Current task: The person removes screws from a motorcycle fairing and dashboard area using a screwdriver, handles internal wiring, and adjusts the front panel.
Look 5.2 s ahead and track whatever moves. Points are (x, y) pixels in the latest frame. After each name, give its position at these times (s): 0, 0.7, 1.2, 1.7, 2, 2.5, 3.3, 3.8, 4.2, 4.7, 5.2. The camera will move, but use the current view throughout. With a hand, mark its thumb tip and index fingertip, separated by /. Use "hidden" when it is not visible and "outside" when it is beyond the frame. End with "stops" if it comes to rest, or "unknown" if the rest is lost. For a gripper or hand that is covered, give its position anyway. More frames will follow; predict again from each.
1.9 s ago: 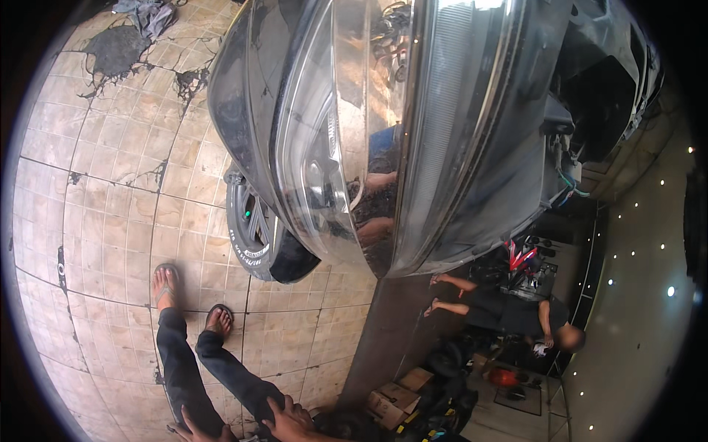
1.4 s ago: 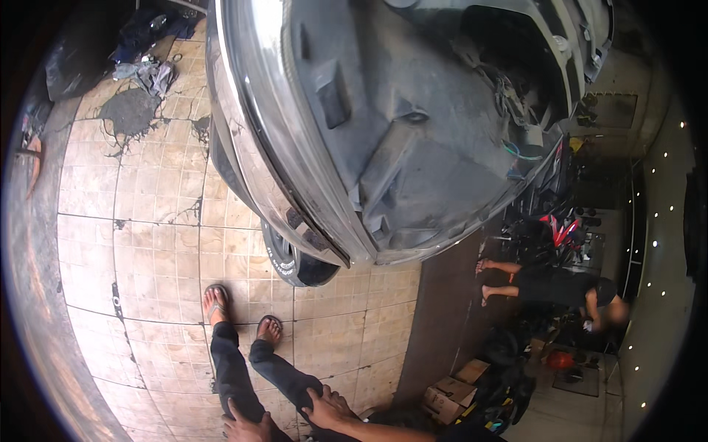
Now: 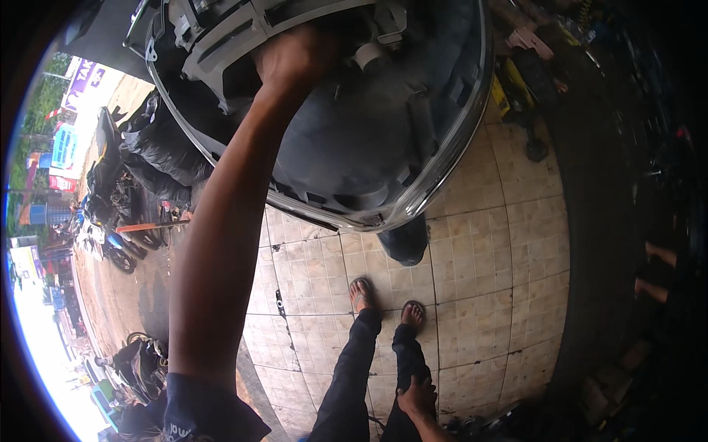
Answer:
left hand: (336, 39)/(316, 33) (318, 74)/(323, 53) (331, 74)/(334, 58) (333, 84)/(346, 60) (347, 88)/(357, 53) (337, 120)/(334, 88) (346, 133)/(337, 84) (345, 135)/(331, 102) (334, 133)/(326, 95) (343, 130)/(339, 93) (353, 120)/(342, 86)

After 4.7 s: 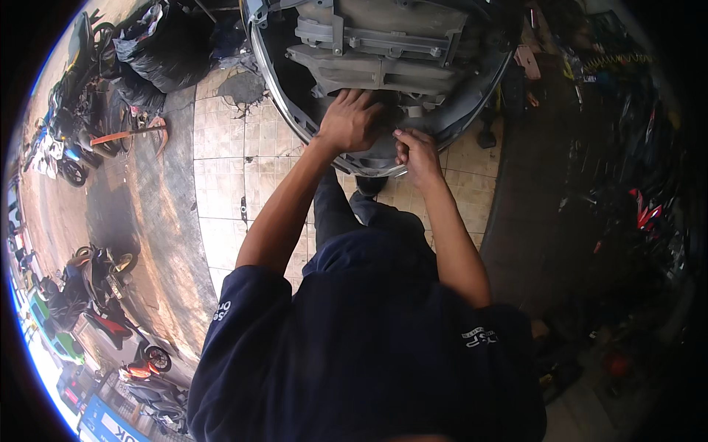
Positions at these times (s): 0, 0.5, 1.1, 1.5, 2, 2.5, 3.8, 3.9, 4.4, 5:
sleeved wire with blue and red end: hidden hidden (404, 129) (400, 126) (396, 121) (391, 117) (399, 120) stops
left hand: (381, 128)/(386, 106) (386, 123)/(388, 100) (366, 125)/(361, 122) (364, 131)/(365, 136) (371, 133)/(375, 140) (384, 142)/(375, 144) (378, 135)/(368, 124) (377, 137)/(372, 131) (379, 144)/(382, 146) (376, 145)/(380, 151)
right hand: (397, 131)/(397, 137) (402, 138)/(402, 143) (409, 144)/(408, 150) (422, 182)/(424, 183) (425, 195)/(423, 200) (385, 130)/(383, 136) (401, 142)/(396, 148) (402, 143)/(396, 150) (405, 146)/(397, 156) (410, 178)/(405, 183)

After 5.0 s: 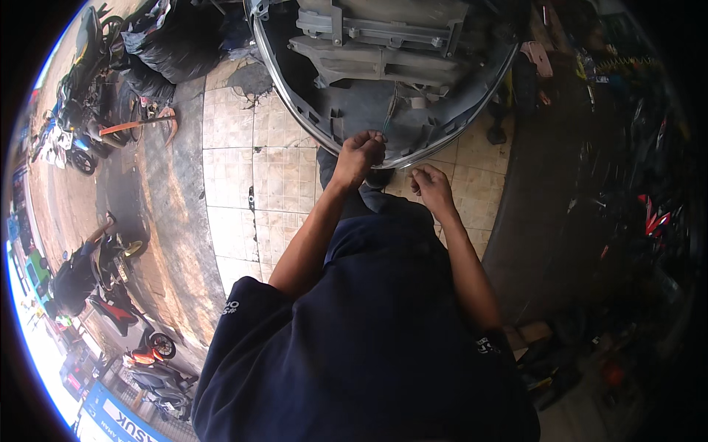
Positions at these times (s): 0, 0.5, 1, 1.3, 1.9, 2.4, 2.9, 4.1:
left hand: (379, 137)/(383, 143) (378, 190)/(374, 191) (369, 163)/(366, 165) (369, 176)/(366, 177) (360, 179)/(358, 182) (356, 177)/(353, 181) (368, 166)/(363, 171) (388, 184)/(383, 187)
right hand: (414, 171)/(409, 176) (388, 138)/(392, 145) (395, 133)/(394, 132) (390, 130)/(391, 130) (401, 133)/(400, 139) (410, 142)/(410, 152) (416, 144)/(415, 155) (438, 235)/(442, 233)

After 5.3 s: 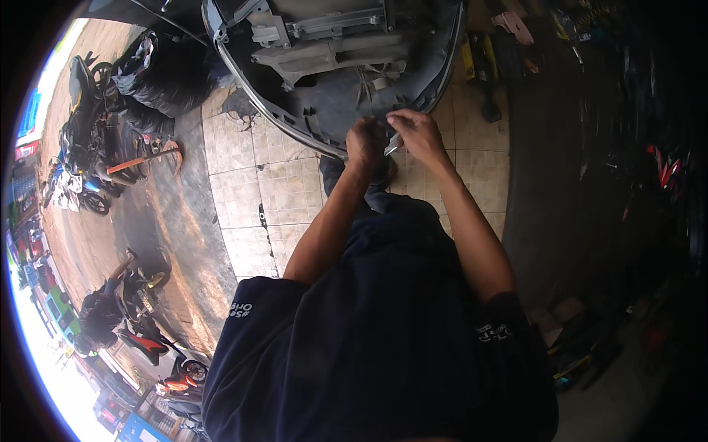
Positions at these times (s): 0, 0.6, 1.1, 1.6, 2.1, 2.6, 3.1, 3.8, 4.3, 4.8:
left hand: (373, 119)/(375, 125) (367, 121)/(365, 121) (371, 91)/(371, 85) (372, 87)/(371, 85) (361, 83)/(363, 84) (367, 94)/(373, 87) (372, 86)/(375, 85) (366, 75)/(358, 77) (372, 68)/(367, 64) (351, 91)/(357, 91)
right hand: (389, 122)/(389, 119) (422, 185)/(424, 182) (446, 215)/(446, 214) (443, 206)/(443, 205) (448, 219)/(448, 219) (436, 200)/(435, 201) (438, 203)/(437, 204) (448, 207)/(446, 209) (435, 223)/(434, 224) (404, 237)/(408, 238)

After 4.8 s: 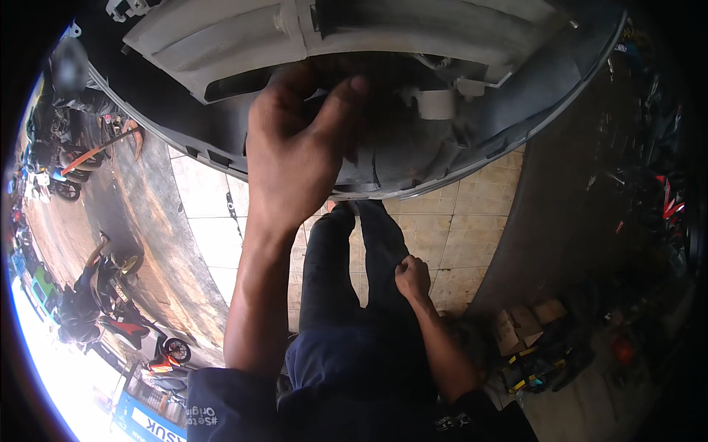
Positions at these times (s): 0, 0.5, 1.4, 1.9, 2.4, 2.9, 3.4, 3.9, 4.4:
left hand: (353, 97)/(365, 95) (336, 278)/(315, 250) (329, 261)/(321, 258) (333, 259)/(323, 255) (331, 250)/(319, 244) (327, 243)/(321, 239) (331, 269)/(322, 256) (262, 249)/(264, 246) (332, 136)/(331, 103)
right hand: (399, 266)/(404, 265) (369, 279)/(381, 256) (373, 275)/(377, 264) (375, 271)/(378, 262) (366, 272)/(370, 263) (364, 273)/(367, 262) (376, 275)/(376, 266) (428, 248)/(425, 240) (486, 196)/(483, 191)

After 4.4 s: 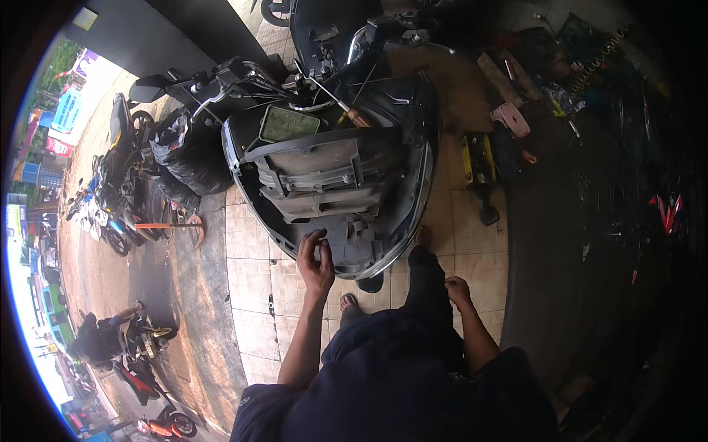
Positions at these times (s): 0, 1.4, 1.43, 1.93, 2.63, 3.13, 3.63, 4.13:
green and yellow handled screwdriver: hidden (365, 116) (366, 107) (383, 79) (493, 146) (486, 118) (408, 70) (379, 101)
brown handled screwdriver: (343, 106) (337, 115) (338, 106) (365, 74) (487, 144) (434, 101) (396, 77) (363, 68)
scooter handlebar with mirrors: (308, 80) (308, 80) (308, 80) (308, 80) (321, 65) (313, 69) (313, 55) (313, 55)
left hand: (323, 243)/(322, 233) (354, 107)/(350, 104) (355, 104)/(352, 100) (364, 83)/(360, 77) (494, 172)/(491, 161) (466, 128)/(473, 126) (394, 89)/(404, 80) (374, 119)/(379, 118)
right hand: (445, 284)/(443, 282) (477, 135)/(475, 137) (477, 131)/(475, 133) (407, 19)/(396, 32) (437, 58)/(436, 60) (453, 78)/(443, 107) (411, 65)/(402, 79) (375, 57)/(372, 63)

